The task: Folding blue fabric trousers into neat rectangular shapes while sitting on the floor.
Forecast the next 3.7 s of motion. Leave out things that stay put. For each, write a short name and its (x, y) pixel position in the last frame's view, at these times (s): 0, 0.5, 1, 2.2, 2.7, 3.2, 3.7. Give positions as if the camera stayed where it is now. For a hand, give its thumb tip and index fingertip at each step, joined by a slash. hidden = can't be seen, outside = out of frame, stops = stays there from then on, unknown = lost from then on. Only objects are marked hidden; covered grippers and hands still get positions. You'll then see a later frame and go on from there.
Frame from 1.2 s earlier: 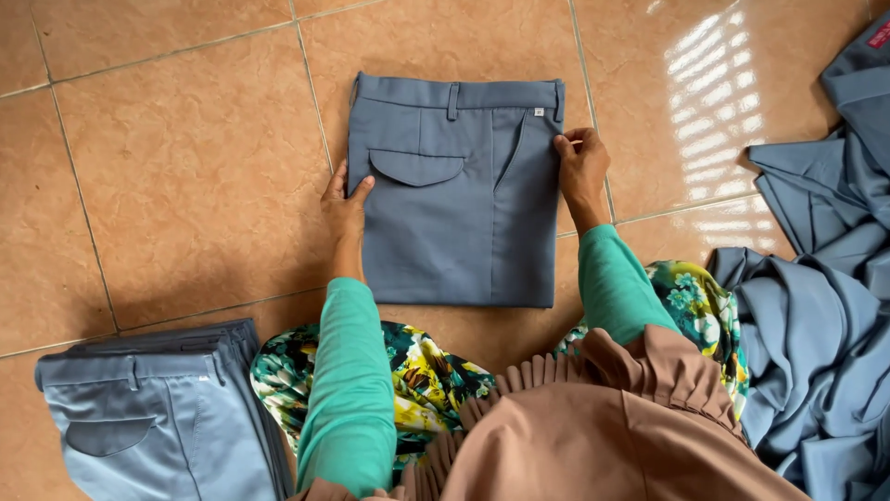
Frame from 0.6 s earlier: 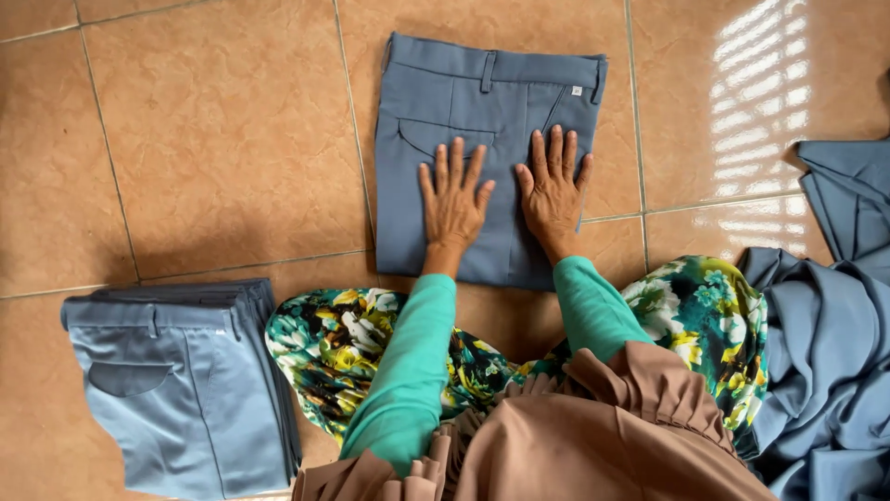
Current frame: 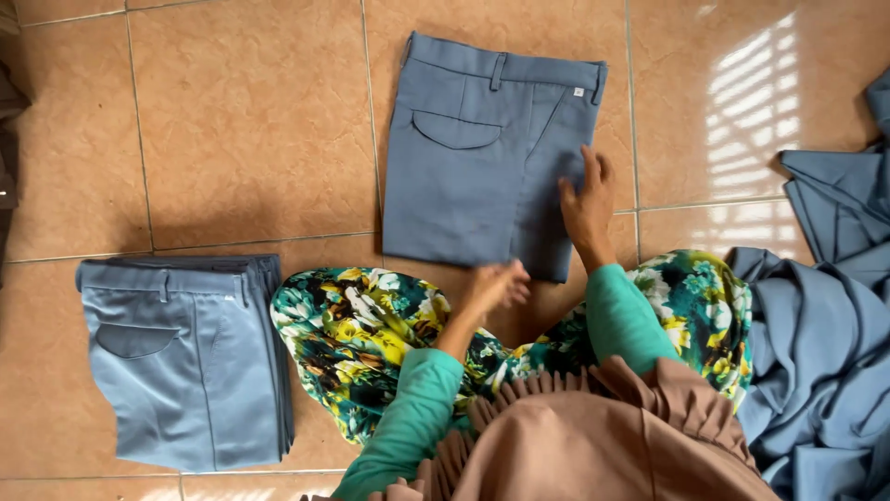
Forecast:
folded blue trousers: (489, 159) (485, 164) (479, 212) (202, 372) (206, 376) (177, 391) (177, 391)
left hand: (512, 254)/(513, 268) (528, 257)/(517, 264) (492, 313)/(486, 309) (236, 478)/(224, 480) (266, 467)/(246, 478) (204, 405)/(158, 411) (235, 331)/(192, 330)
right hand: (557, 185)/(580, 148) (543, 238)/(556, 230) (565, 166)/(583, 166) (238, 319)/(247, 282) (242, 324)/(249, 294) (213, 318)/(188, 297) (249, 322)/(217, 298)

